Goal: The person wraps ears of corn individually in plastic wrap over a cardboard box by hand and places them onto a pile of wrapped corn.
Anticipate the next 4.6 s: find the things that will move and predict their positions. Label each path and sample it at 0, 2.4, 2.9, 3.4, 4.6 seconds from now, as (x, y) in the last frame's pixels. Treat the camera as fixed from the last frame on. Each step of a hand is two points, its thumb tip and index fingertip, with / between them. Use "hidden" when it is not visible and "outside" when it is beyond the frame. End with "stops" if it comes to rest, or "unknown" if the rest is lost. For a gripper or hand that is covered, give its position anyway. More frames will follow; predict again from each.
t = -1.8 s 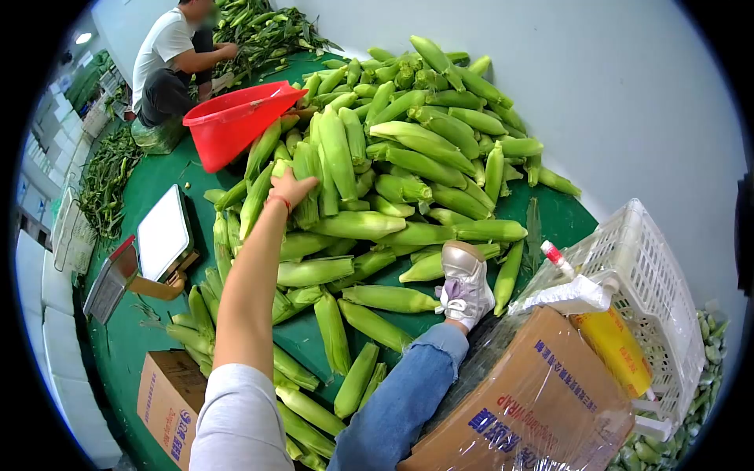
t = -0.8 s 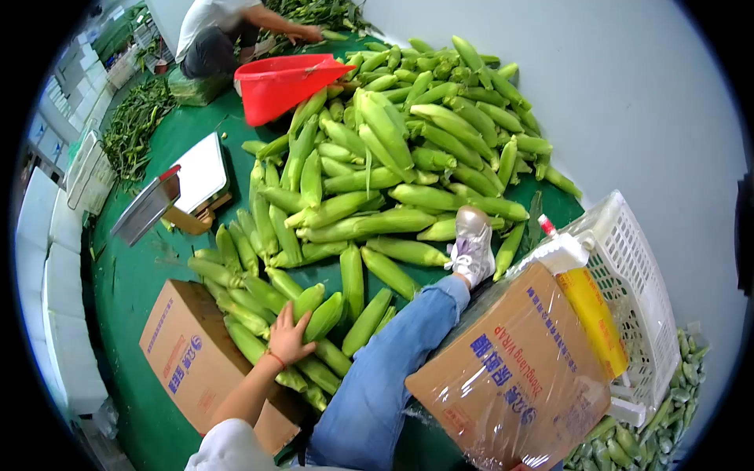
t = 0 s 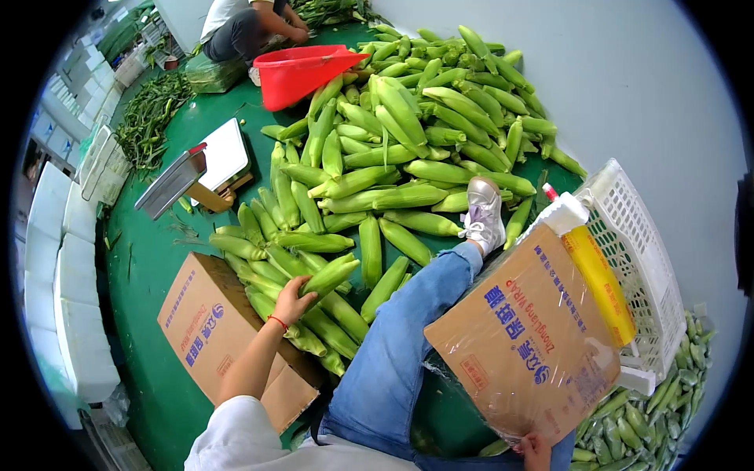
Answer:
green ear of corn: hidden hidden (364, 179) hidden (538, 382)

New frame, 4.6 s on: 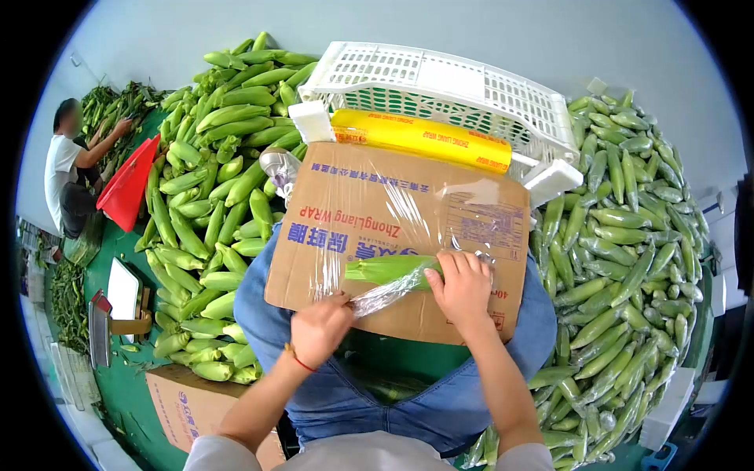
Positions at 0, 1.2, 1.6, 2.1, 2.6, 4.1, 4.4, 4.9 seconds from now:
green ear of corn: (398, 271) (391, 379) (395, 377) (431, 398) (593, 390) hidden hidden hidden
green ear of corn: hidden hidden hidden hidden hidden (199, 283) (419, 312) (399, 289)
clear plastic wrap film: (395, 230) (426, 205) (426, 205) (426, 205) (426, 205) (400, 253) (405, 252) (401, 245)
left hand: (355, 311)/(352, 293) (422, 252)/(427, 217) (349, 295)/(360, 275) (374, 382)/(387, 387) (485, 384)/(516, 361) (212, 319)/(192, 297) (391, 329)/(416, 299) (322, 314)/(322, 305)
right hand: (427, 274)/(442, 257) (405, 392)/(402, 371) (408, 361)/(358, 376) (495, 385)/(502, 376) (605, 391)/(597, 380) (465, 341)/(468, 341) (470, 354)/(471, 351) (428, 280)/(437, 280)

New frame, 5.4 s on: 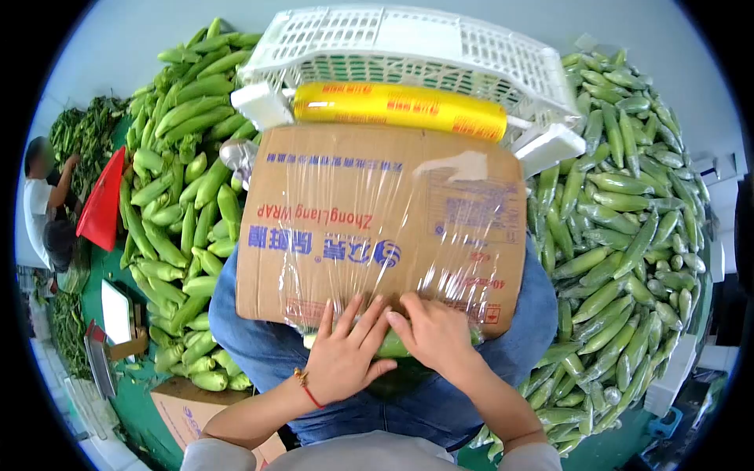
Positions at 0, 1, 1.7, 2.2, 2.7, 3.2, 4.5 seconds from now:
green ear of corn: (391, 341) (373, 281) (373, 380) (416, 393) (580, 373) hidden hidden
clear plastic wrap film: (383, 230) (392, 193) (389, 185) (389, 185) (389, 185) (394, 186) (385, 232)
left hand: (394, 353)/(387, 306) (370, 217)/(376, 166) (326, 294)/(327, 264) (315, 328)/(347, 339) (508, 422)/(553, 380) (324, 233)/(315, 199) (147, 279)/(147, 261)
right hand: (389, 319)/(407, 304) (384, 303)/(390, 267) (407, 390)/(361, 393) (496, 425)/(515, 403) (568, 382)/(564, 359) (523, 284)/(537, 246) (454, 327)/(455, 327)

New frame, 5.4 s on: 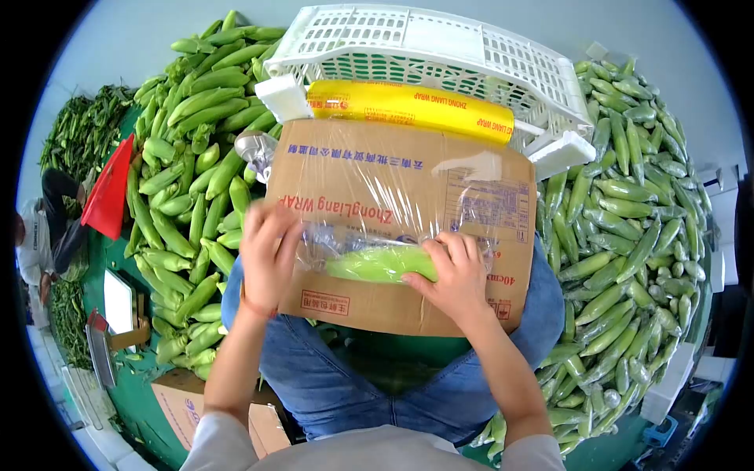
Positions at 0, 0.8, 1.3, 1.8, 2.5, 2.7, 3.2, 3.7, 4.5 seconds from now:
green ear of corn: (389, 264) (392, 212) (426, 351) (394, 353) (568, 383) (568, 389) hidden hidden hidden
green ear of corn: hidden hidden hidden hidden hidden hidden hidden (216, 338) (327, 285)
clear plastic wrap film: (395, 200) (412, 169) (418, 173) (418, 173) (418, 173) (418, 173) (398, 166) (403, 223) (402, 227)
left hand: (306, 236)/(306, 233) (394, 185)/(401, 147) (403, 295)/(413, 272) (325, 292)/(342, 291) (517, 417)/(557, 387) (459, 359)/(486, 327) (314, 181)/(315, 178) (219, 319)/(211, 312) (292, 322)/(291, 285)
right hand: (407, 273)/(429, 247) (408, 236)/(410, 194) (423, 360)/(407, 349) (422, 391)/(427, 348) (569, 388)/(560, 366) (583, 388)/(578, 378) (463, 231)/(463, 220) (473, 327)/(475, 329) (469, 331)/(473, 330)

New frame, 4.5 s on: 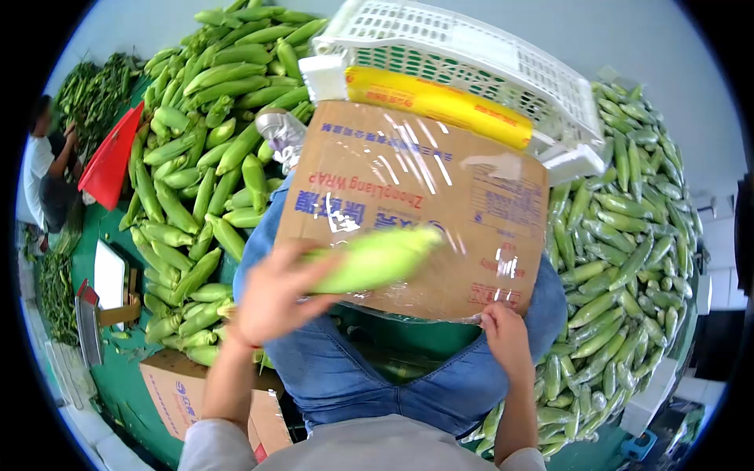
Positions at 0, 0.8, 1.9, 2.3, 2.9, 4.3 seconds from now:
green ear of corn: (369, 260) (424, 248) (404, 359) (435, 349) (454, 372) hidden
clear plastic wrap film: (418, 218) (423, 197) (429, 196) (425, 177) (425, 177) (402, 217)
left hand: (326, 298)/(334, 257) (397, 217)/(395, 215) (428, 190)/(431, 165) (415, 309)/(430, 274) (392, 344)/(404, 366) (289, 301)/(289, 295)
right hand: (484, 318)/(487, 318) (444, 241)/(455, 235) (414, 372)/(415, 338) (437, 325)/(413, 372) (531, 352)/(526, 344) (493, 294)/(494, 297)

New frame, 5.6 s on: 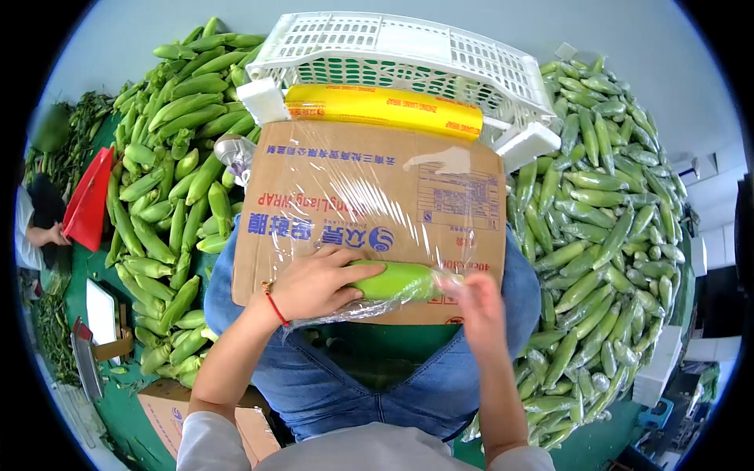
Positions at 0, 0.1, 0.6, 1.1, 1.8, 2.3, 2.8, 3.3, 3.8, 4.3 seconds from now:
green ear of corn: (377, 283) (379, 266) (372, 247) (366, 225) (388, 356) (393, 350) (566, 339) hidden hidden hidden
clear plastic wrap film: (377, 218) (370, 202) (372, 188) (386, 174) (382, 173) (382, 173) (382, 173) (382, 173) (352, 221) (368, 221)
left hand: (356, 291)/(379, 264) (351, 281)/(365, 252) (348, 210)/(345, 213) (370, 195)/(376, 151) (362, 304)/(372, 273) (292, 300)/(320, 295) (506, 375)/(535, 331) (327, 225)/(327, 193) (243, 307)/(240, 300) (218, 218)/(209, 219)
right hand: (447, 296)/(444, 286) (408, 277)/(418, 252) (390, 252)/(405, 232) (379, 261)/(381, 218) (405, 332)/(346, 358) (451, 364)/(459, 327) (569, 343)/(560, 320) (492, 260)/(489, 236) (460, 307)/(460, 309) (444, 312)/(446, 312)

